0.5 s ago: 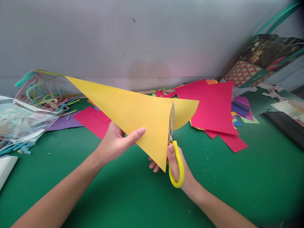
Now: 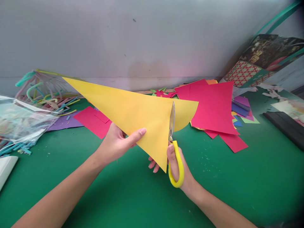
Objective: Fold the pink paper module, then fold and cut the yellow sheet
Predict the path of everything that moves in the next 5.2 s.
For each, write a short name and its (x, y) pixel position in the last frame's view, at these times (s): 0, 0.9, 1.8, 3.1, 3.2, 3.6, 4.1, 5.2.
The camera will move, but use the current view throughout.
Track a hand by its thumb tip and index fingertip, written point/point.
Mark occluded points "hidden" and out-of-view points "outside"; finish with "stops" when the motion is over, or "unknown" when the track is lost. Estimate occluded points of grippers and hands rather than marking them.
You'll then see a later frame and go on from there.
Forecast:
large yellow paper sheet: (137, 117) (138, 118) (138, 119) (139, 120) (140, 121) (141, 122) (143, 124) (153, 137)
scissors with yellow and red handles: (172, 143) (172, 143) (171, 143) (173, 140) (174, 139) (174, 139) (174, 138) (190, 122)
yellow paper strip: (185, 113) (183, 114) (182, 114) (181, 115) (182, 116) (182, 117) (182, 125) (171, 120)
left hand: (146, 131)/(144, 126) (147, 130)/(143, 129) (147, 130)/(143, 131) (149, 132)/(143, 132) (149, 133)/(144, 132) (150, 134)/(144, 133) (149, 133)/(144, 133) (146, 126)/(147, 126)
right hand: (168, 143)/(153, 148) (167, 144)/(151, 150) (165, 144)/(152, 150) (169, 141)/(157, 149) (171, 141)/(157, 147) (169, 141)/(161, 149) (165, 141)/(162, 149) (174, 128)/(177, 129)

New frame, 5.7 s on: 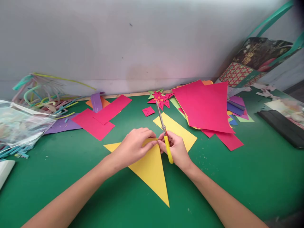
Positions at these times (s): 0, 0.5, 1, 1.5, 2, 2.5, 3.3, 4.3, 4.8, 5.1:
large yellow paper sheet: (150, 168) (146, 161) (140, 147) (141, 148) (137, 136) (138, 127) (153, 136) (154, 133) (163, 120) (174, 113)
scissors with yellow and red handles: (165, 132) (161, 135) (163, 131) (137, 115) (139, 114) (142, 107) (136, 113) (136, 113) (136, 113) (145, 112)
left hand: (156, 140)/(156, 141) (147, 133)/(147, 138) (139, 131)/(136, 137) (137, 124)/(135, 129) (128, 112)/(127, 117) (125, 110)/(123, 113) (141, 131)/(138, 132) (139, 131)/(137, 133) (137, 124)/(140, 125) (149, 120)/(154, 112)
right hand: (155, 142)/(160, 141) (153, 143)/(158, 144) (167, 137)/(168, 132) (145, 120)/(142, 120) (142, 120)/(144, 116) (151, 100)/(146, 106) (162, 128)/(162, 127) (161, 129)/(161, 132) (171, 121)/(177, 130) (183, 115)/(189, 123)

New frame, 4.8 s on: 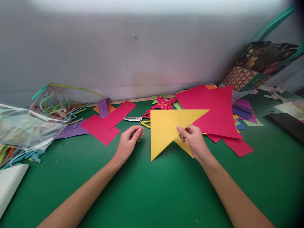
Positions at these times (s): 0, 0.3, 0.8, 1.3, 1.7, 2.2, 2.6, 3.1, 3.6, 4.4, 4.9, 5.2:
large yellow paper sheet: (169, 125) (179, 119) (178, 122) (176, 121) (187, 115) (173, 123) (157, 141) (157, 142) (154, 136) (161, 140) (163, 131) (159, 132)
scissors with yellow and red handles: (142, 119) (150, 118) (142, 120) (119, 119) (115, 125) stops
yellow paper strip: (184, 144) (184, 144) (184, 144) (184, 144) (184, 144) (180, 146) (127, 113) (121, 115) stops
left hand: (143, 129)/(145, 130) (155, 125)/(159, 117) (152, 122)/(158, 121) (123, 123)/(135, 122) (159, 133)/(165, 127) (157, 130)/(162, 128) (121, 115)/(117, 108) (140, 128)/(143, 123) (150, 128)/(141, 133) (162, 144)/(147, 145) (142, 123)/(137, 127) (136, 125)/(132, 130)
right hand: (176, 127)/(182, 135) (189, 121)/(195, 128) (185, 122)/(191, 130) (182, 123)/(187, 130) (201, 121)/(201, 131) (185, 125)/(187, 135) (169, 136)/(166, 139) (165, 136)/(167, 142) (171, 134)/(172, 120) (163, 168)/(175, 117) (179, 126)/(180, 120) (176, 127)/(176, 124)

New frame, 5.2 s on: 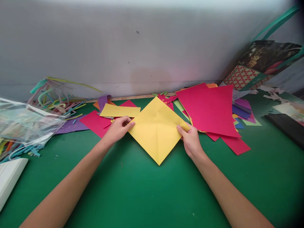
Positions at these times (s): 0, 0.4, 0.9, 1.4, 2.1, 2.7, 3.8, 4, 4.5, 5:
large yellow paper sheet: (158, 129) (163, 125) (162, 128) (169, 134) (158, 138) (153, 130) (163, 141) (160, 142) (157, 145) (159, 142)
left hand: (136, 122)/(131, 126) (133, 133)/(154, 130) (149, 141)/(157, 142) (146, 139)/(147, 140) (142, 134)/(141, 135) (136, 121)/(135, 122) (161, 140)/(159, 128) (157, 139)/(156, 128) (155, 141)/(151, 136) (153, 136)/(153, 133)
right hand: (176, 124)/(176, 121) (180, 123)/(181, 120) (180, 123)/(179, 120) (181, 123)/(181, 121) (181, 122)/(179, 115) (173, 134)/(168, 130) (172, 136)/(169, 131) (172, 136)/(168, 130) (171, 136)/(166, 127) (173, 130)/(172, 126)

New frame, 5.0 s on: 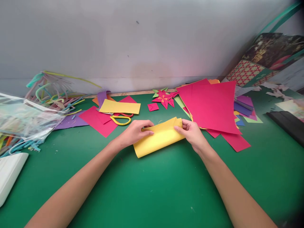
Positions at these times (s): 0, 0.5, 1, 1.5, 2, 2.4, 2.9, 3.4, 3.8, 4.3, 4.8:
large yellow paper sheet: (159, 138) (150, 154) (149, 159) (149, 160) (153, 155) (158, 134) stops
left hand: (153, 132)/(153, 130) (160, 136)/(157, 140) (163, 134)/(162, 139) (163, 135)/(162, 140) (161, 136)/(160, 139) (143, 127)/(142, 126) (139, 127)/(139, 120) (137, 126)/(139, 121) (136, 126)/(136, 121) stops
right hand: (173, 126)/(173, 122) (166, 132)/(164, 133) (166, 131)/(166, 133) (168, 131)/(166, 134) (171, 127)/(169, 131) (176, 121)/(176, 123) (175, 122)/(176, 123) (176, 123)/(177, 124) (175, 124)/(176, 124) (175, 124)/(174, 122) (176, 125)/(174, 122)

